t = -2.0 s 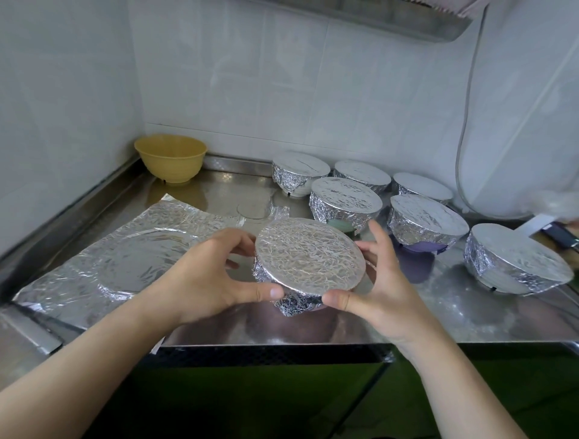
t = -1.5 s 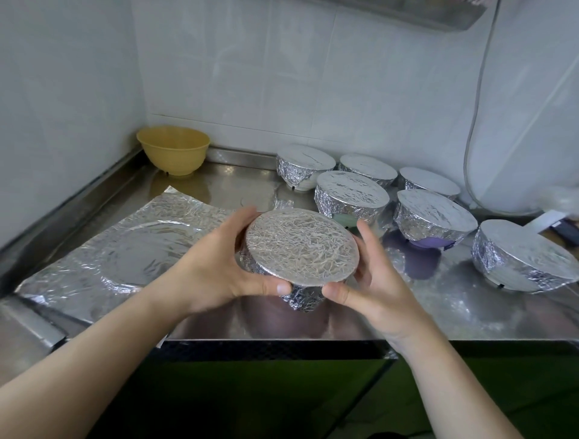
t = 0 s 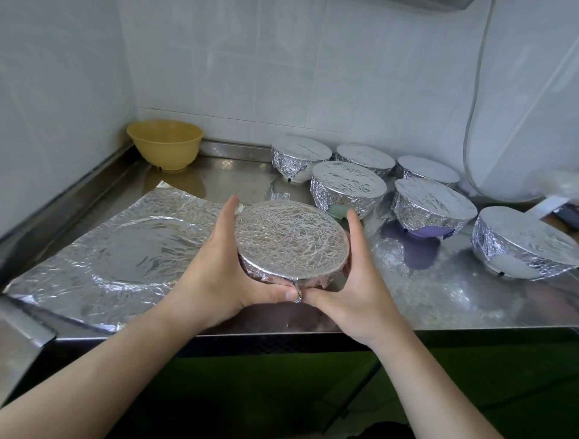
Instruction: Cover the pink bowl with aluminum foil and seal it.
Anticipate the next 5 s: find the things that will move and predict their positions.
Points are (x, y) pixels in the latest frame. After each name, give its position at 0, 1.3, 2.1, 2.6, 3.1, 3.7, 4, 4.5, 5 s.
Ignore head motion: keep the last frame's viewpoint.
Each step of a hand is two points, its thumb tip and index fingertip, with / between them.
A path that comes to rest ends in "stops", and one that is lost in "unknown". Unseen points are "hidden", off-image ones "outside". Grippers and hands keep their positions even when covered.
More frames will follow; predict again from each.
foil-covered pink bowl: (292, 248) (290, 244) (288, 245) (292, 246) (294, 249) (297, 248) (305, 248) (288, 246) (285, 244)
left hand: (296, 301)/(238, 194) (290, 294)/(237, 180) (296, 293)/(235, 192) (288, 292)/(238, 188) (276, 291)/(250, 198) (285, 281)/(242, 237) (275, 284)/(250, 237) (270, 286)/(247, 200) (278, 289)/(246, 191)
right hand: (294, 295)/(350, 208) (310, 288)/(347, 198) (300, 291)/(339, 208) (299, 305)/(342, 210) (315, 299)/(333, 222) (314, 299)/(334, 217) (331, 292)/(357, 206) (309, 290)/(337, 214) (292, 284)/(341, 201)

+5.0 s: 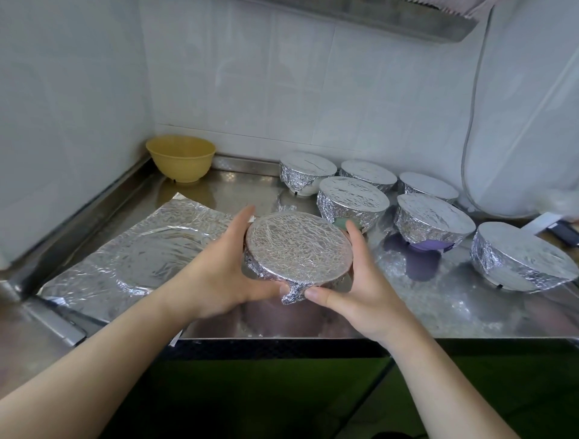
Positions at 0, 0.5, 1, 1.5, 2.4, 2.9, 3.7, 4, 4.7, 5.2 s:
left hand: (293, 295)/(262, 204) (296, 299)/(260, 198) (301, 309)/(255, 200) (306, 304)/(247, 198) (312, 306)/(251, 198) (323, 307)/(255, 198) (314, 313)/(257, 194) (315, 314)/(262, 205) (320, 314)/(261, 201) (313, 312)/(265, 199)
right hand: (304, 291)/(349, 215) (298, 295)/(346, 213) (294, 296)/(344, 206) (285, 301)/(342, 207) (344, 229)/(330, 224) (341, 225)/(330, 222) (364, 227)/(341, 224) (348, 231)/(335, 224) (355, 232)/(338, 225) (349, 227)/(339, 222)

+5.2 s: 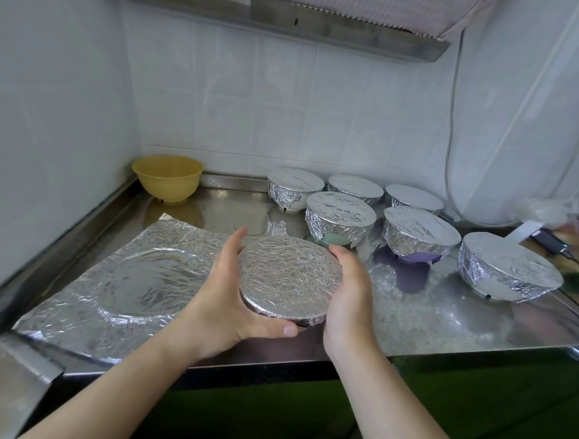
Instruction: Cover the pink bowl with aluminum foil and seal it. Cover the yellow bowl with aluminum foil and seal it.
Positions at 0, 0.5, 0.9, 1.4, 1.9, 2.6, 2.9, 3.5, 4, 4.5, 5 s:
foil-covered pink bowl: (289, 281) (291, 280) (292, 284) (295, 283) (294, 284) (294, 286) (293, 265) (239, 191) (234, 196) (227, 188) (236, 196)
yellow bowl: (168, 177) (168, 177) (168, 177) (168, 177) (168, 177) (168, 177) (168, 177) (168, 177) (168, 177) (168, 177) (160, 161)
left hand: (299, 336)/(250, 221) (304, 340)/(247, 219) (302, 345)/(248, 222) (304, 341)/(256, 222) (301, 342)/(256, 223) (265, 259)/(247, 250) (260, 242)/(265, 254) (214, 164)/(209, 169) (214, 187)/(215, 185) (169, 182)/(159, 161) (167, 171)/(150, 174)
right hand: (334, 246)/(325, 240) (344, 253)/(331, 242) (349, 258)/(342, 247) (345, 257)/(332, 248) (346, 256)/(336, 245) (358, 271)/(349, 283) (347, 251)/(341, 253) (272, 182)/(269, 182) (251, 185)/(250, 184) (219, 169)/(221, 157) (195, 174)/(197, 161)

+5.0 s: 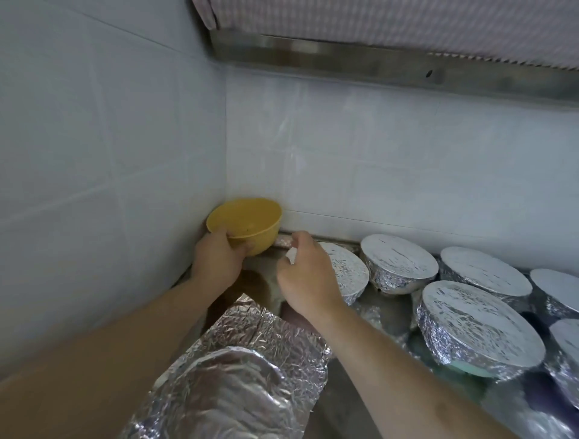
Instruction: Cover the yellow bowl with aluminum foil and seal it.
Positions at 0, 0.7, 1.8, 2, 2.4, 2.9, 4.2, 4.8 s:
yellow bowl: (244, 225) outside outside stops
aluminum foil sheet: (231, 389) (231, 389) (231, 389) (220, 407) outside outside outside outside
left hand: (251, 243)/(233, 244) outside outside/(206, 435) outside/(160, 390) outside outside outside outside/(442, 418)
right hand: (285, 257)/(287, 240) outside outside outside outside outside outside outside

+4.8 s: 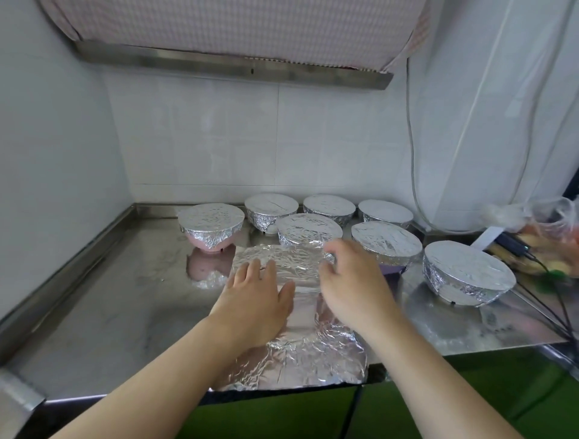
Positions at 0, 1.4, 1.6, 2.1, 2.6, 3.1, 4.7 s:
aluminum foil sheet: (297, 312) (281, 330) (277, 327) (275, 320) (284, 319) (286, 317) (282, 308)
left hand: (286, 285)/(267, 275) (288, 303)/(272, 268) (270, 284)/(255, 260) (269, 284)/(263, 264) (269, 284)/(262, 271) (269, 275)/(261, 269) (277, 288)/(253, 260)
right hand: (326, 258)/(324, 247) (272, 271)/(269, 254) (271, 265)/(267, 245) (271, 271)/(268, 252) (275, 269)/(270, 255) stops

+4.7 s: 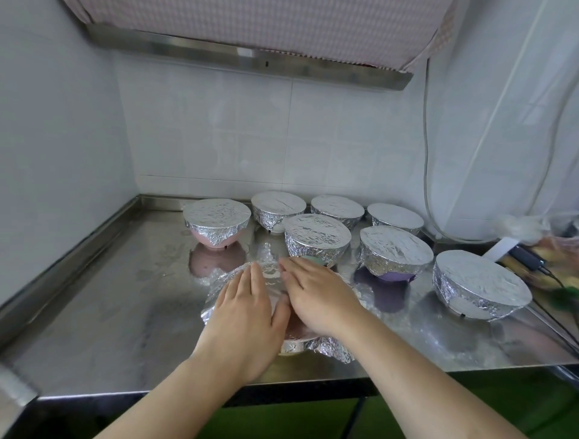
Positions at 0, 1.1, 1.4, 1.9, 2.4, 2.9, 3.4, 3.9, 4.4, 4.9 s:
aluminum foil sheet: (288, 312) (289, 315) (274, 318) (259, 317) (212, 309) (207, 312) (207, 312) (212, 309) (211, 317) (224, 322)
left hand: (284, 293)/(260, 261) (273, 292)/(271, 290) (267, 283)/(262, 272) (243, 286)/(241, 285) (191, 280)/(193, 265) (189, 282)/(191, 262) (187, 280)/(189, 259) (190, 283)/(196, 270) (191, 285)/(200, 282) (197, 301)/(195, 276)
right hand: (285, 270)/(279, 256) (304, 277)/(300, 272) (288, 278)/(284, 276) (278, 279)/(271, 260) (222, 275)/(228, 255) (215, 285)/(232, 260) (217, 273)/(226, 251) (228, 275)/(245, 255) (200, 262)/(203, 256) (209, 269)/(208, 274)

